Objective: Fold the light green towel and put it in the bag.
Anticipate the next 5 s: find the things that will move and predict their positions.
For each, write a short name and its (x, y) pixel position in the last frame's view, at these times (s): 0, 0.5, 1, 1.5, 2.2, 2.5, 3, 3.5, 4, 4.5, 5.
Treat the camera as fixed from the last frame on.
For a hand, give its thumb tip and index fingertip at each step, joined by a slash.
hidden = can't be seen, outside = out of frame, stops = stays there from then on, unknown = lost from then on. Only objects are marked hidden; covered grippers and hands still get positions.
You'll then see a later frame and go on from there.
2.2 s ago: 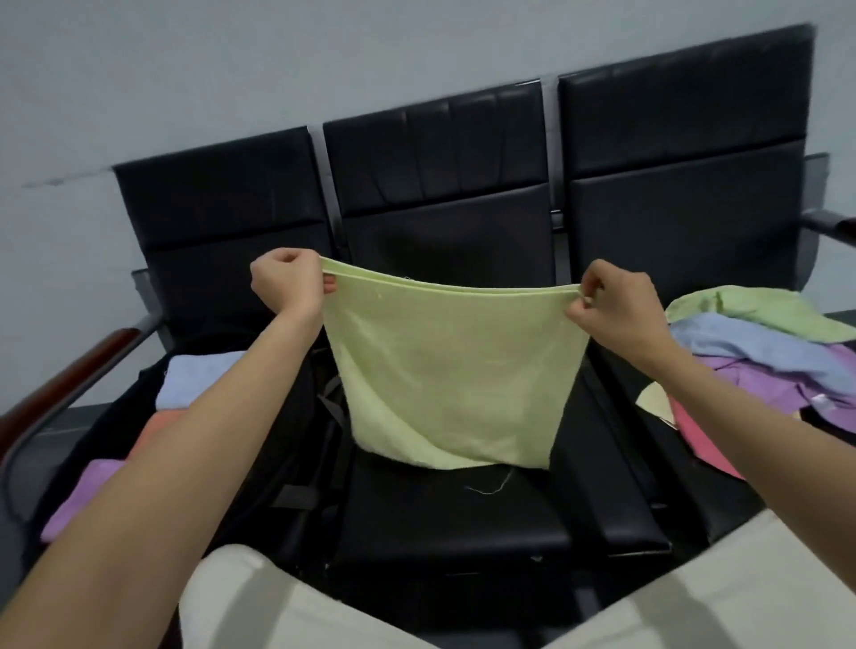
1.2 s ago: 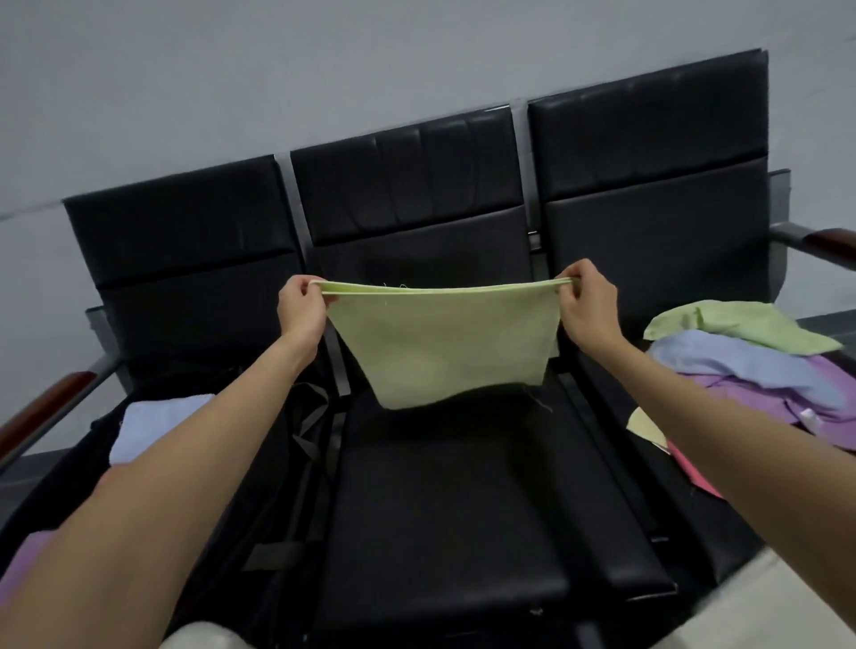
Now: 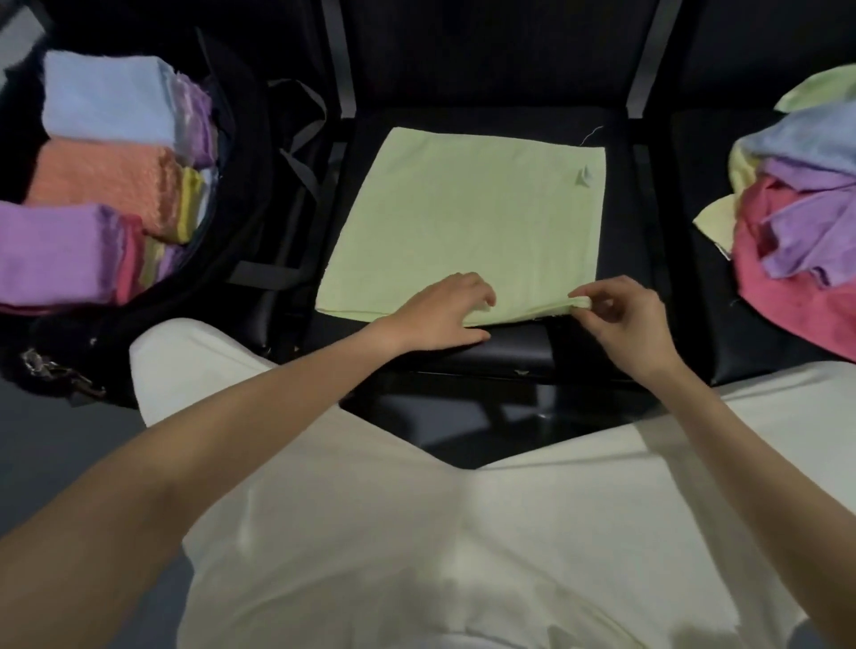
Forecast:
light green towel: (471, 225) (474, 216) (468, 231) (444, 232) (404, 249) (415, 241) (426, 253) (430, 266) (432, 263) (432, 264) (429, 287)
left hand: (485, 334)/(487, 306) (568, 292)/(559, 292) (556, 319)/(535, 320) (462, 307)/(438, 297) (343, 309)/(339, 295) (343, 340)/(369, 320) (362, 329)/(366, 320) (388, 269)/(375, 251) (391, 324)/(400, 293) (383, 310)/(386, 305) (375, 256)/(371, 251)
right hand: (574, 308)/(572, 297) (598, 257)/(594, 272) (591, 185)/(616, 179) (531, 134)/(536, 135) (414, 188)/(417, 180) (444, 301)/(444, 288) (471, 358)/(473, 354) (501, 277)/(503, 270) (479, 331)/(479, 298) (495, 312)/(499, 313) (494, 247)/(495, 243)

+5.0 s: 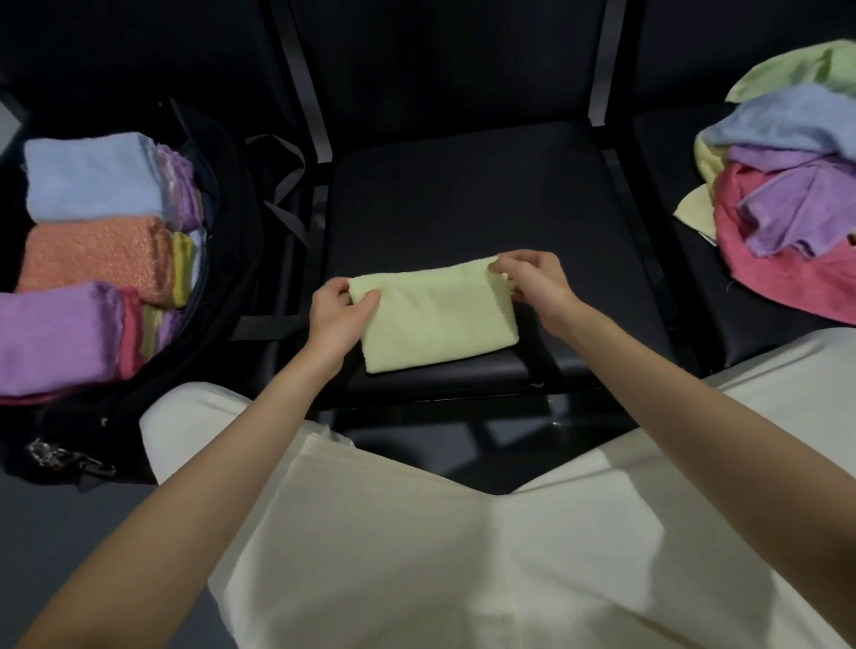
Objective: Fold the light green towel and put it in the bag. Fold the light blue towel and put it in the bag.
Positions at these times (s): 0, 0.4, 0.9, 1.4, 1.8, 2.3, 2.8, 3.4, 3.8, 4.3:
light green towel: (436, 314) (434, 316) (346, 294) (99, 211) (106, 244) (96, 246) stops
light blue striped towel: (786, 118) (786, 118) (786, 118) (786, 118) (786, 118) (786, 118) (786, 118) (786, 118) (793, 155) (766, 127)
left hand: (375, 291)/(370, 287) (393, 315)/(364, 328) (276, 284)/(257, 287) outside (6, 238)/outside (218, 199)/(187, 156) (549, 184)/(529, 143) (771, 158)/(784, 121) (821, 155)/(835, 129) (845, 52)/(843, 64)
right hand: (491, 265)/(491, 262) (478, 294)/(495, 296) (372, 270)/(387, 266) (97, 196)/(120, 186) (103, 239)/(132, 214) (330, 200)/(337, 127) (675, 219)/(723, 159) outside outside outside

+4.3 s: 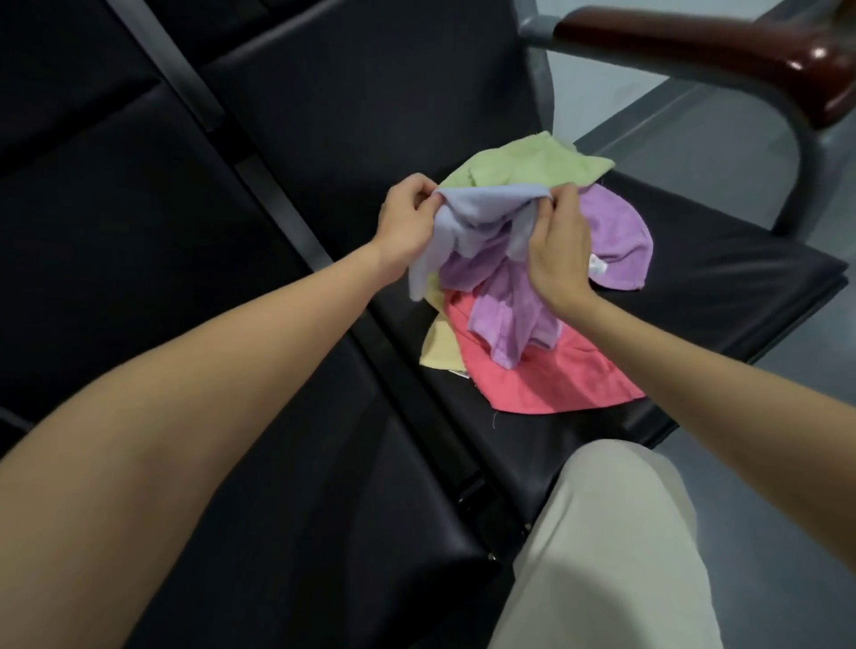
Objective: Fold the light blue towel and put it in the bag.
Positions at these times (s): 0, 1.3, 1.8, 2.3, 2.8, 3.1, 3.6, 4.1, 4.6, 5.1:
light blue striped towel: (479, 221) (286, 523) (287, 518) (273, 513) (260, 511) (263, 510) (265, 509) (254, 515) (98, 485) (147, 430)
left hand: (433, 198)/(440, 205) (126, 592)/(133, 582) (231, 544)/(215, 554) (82, 516)/(65, 534) (47, 611)/(45, 636) (82, 648)/outside (93, 594)/(88, 635) outside outside outside
right hand: (547, 196)/(540, 207) (261, 503)/(255, 495) (338, 594)/(368, 564) (277, 413)/(273, 435) (282, 452)/(279, 446) (294, 509)/(297, 508) (281, 514)/(301, 506) (274, 426)/(273, 420) (82, 363)/(60, 344) (62, 255)/(45, 252)

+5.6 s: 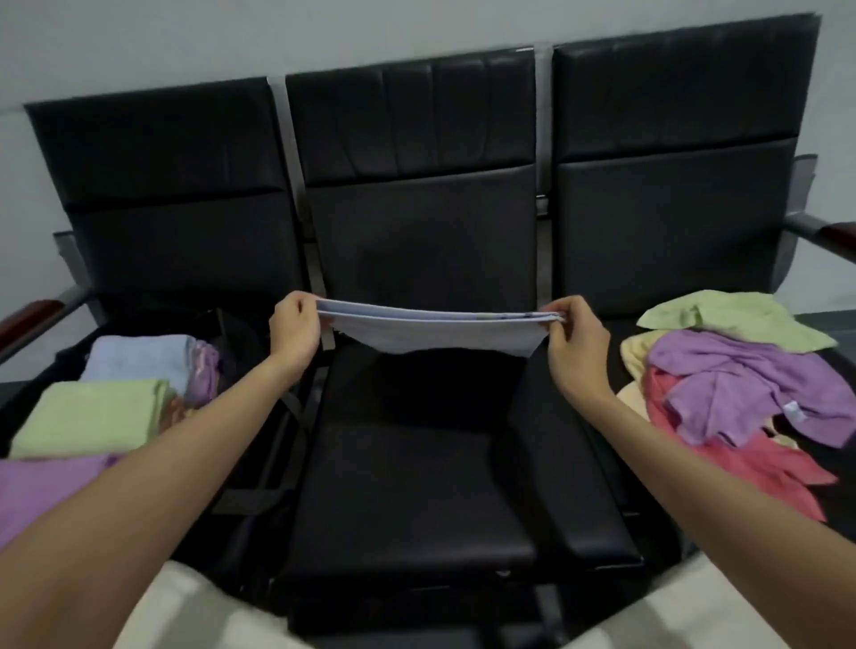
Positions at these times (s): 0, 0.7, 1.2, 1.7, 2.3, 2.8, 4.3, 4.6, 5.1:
light blue striped towel: (439, 331) (427, 435) (423, 428) (426, 431) (413, 436) (381, 448) (402, 461) stops
left hand: (305, 299)/(324, 305) (392, 525)/(393, 497) (487, 479)/(486, 484) (482, 500)/(477, 492) (395, 483)/(368, 472) (310, 504)/(303, 498) (364, 472)/(354, 457) (371, 474)/(363, 446) (373, 521)/(387, 480)
right hand: (561, 324)/(546, 314) (507, 481)/(499, 478) (523, 407)/(524, 413) (515, 391)/(537, 379) (459, 345)/(471, 333) (374, 376)/(389, 363) (445, 454)/(458, 452) (443, 463)/(449, 440) (462, 520)/(442, 463)

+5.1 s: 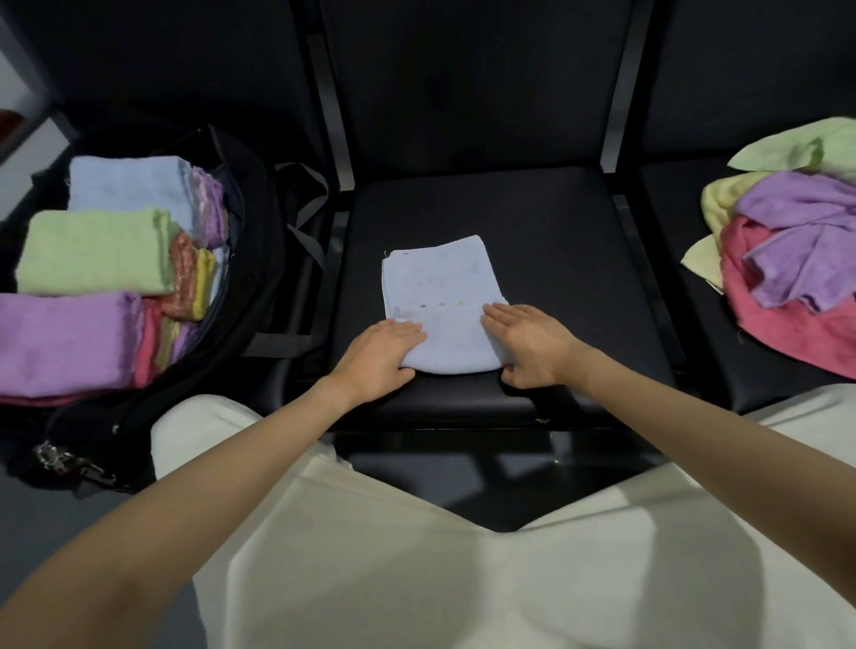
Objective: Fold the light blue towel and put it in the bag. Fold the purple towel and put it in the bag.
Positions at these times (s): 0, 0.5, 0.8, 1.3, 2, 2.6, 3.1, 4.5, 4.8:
light blue striped towel: (444, 305) (458, 344) (454, 333) (444, 339) (70, 297) (74, 338) stops
purple towel: (802, 238) (802, 238) (802, 238) (802, 238) (802, 238) (802, 238) (802, 238) outside (820, 224)
left hand: (412, 365)/(425, 327) (408, 347)/(390, 358) (399, 303)/(394, 298) (419, 343)/(387, 347) outside (42, 275)/outside (410, 265)/(402, 223) (804, 213)/(818, 224) (747, 167)/(778, 170)
right hand: (504, 369)/(484, 313) (510, 341)/(535, 342) (499, 294)/(508, 310) (476, 322)/(496, 317) (113, 290)/(150, 255) (155, 303)/(169, 249) (539, 273)/(566, 230) (842, 298)/outside (811, 282)/(853, 216)

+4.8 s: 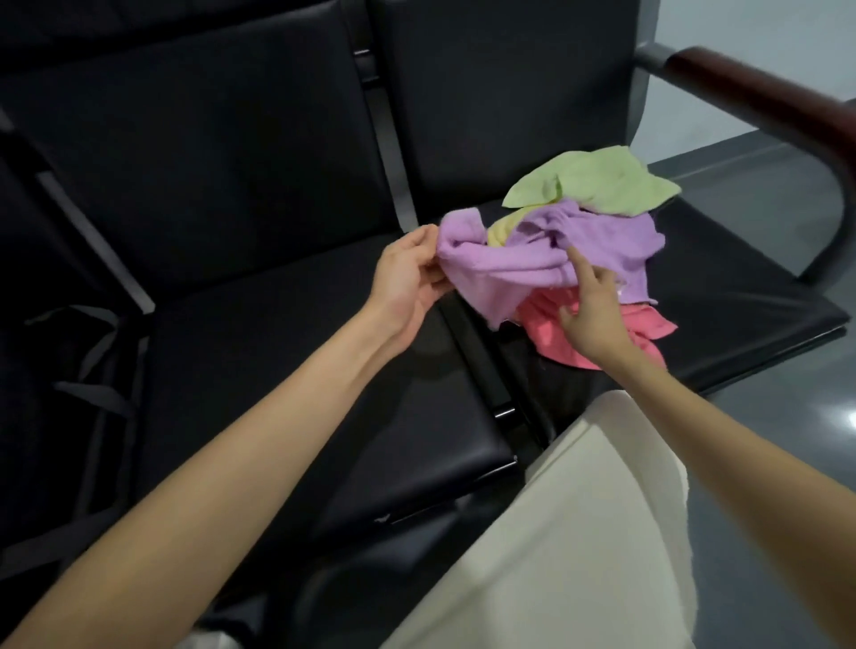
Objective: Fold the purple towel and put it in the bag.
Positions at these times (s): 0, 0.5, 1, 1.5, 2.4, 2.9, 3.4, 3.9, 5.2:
purple towel: (548, 257) (414, 356) (354, 388) (275, 392) (295, 400) (299, 396) (315, 398) (314, 396) (290, 401)
left hand: (443, 241)/(462, 241) (211, 319)/(233, 328) (220, 404)/(189, 425) (113, 445)/(108, 464) (195, 451)/(150, 488) (216, 402)/(212, 432) (352, 445)/(351, 457) (316, 476)/(349, 454) (139, 353)/(133, 355)
right hand: (565, 305)/(570, 244) (496, 354)/(483, 332) (403, 306)/(401, 274) (365, 288)/(350, 231) (387, 350)/(400, 340) (392, 353)/(387, 356) (384, 412)/(374, 419) (361, 417)/(387, 431) (394, 345)/(390, 348)

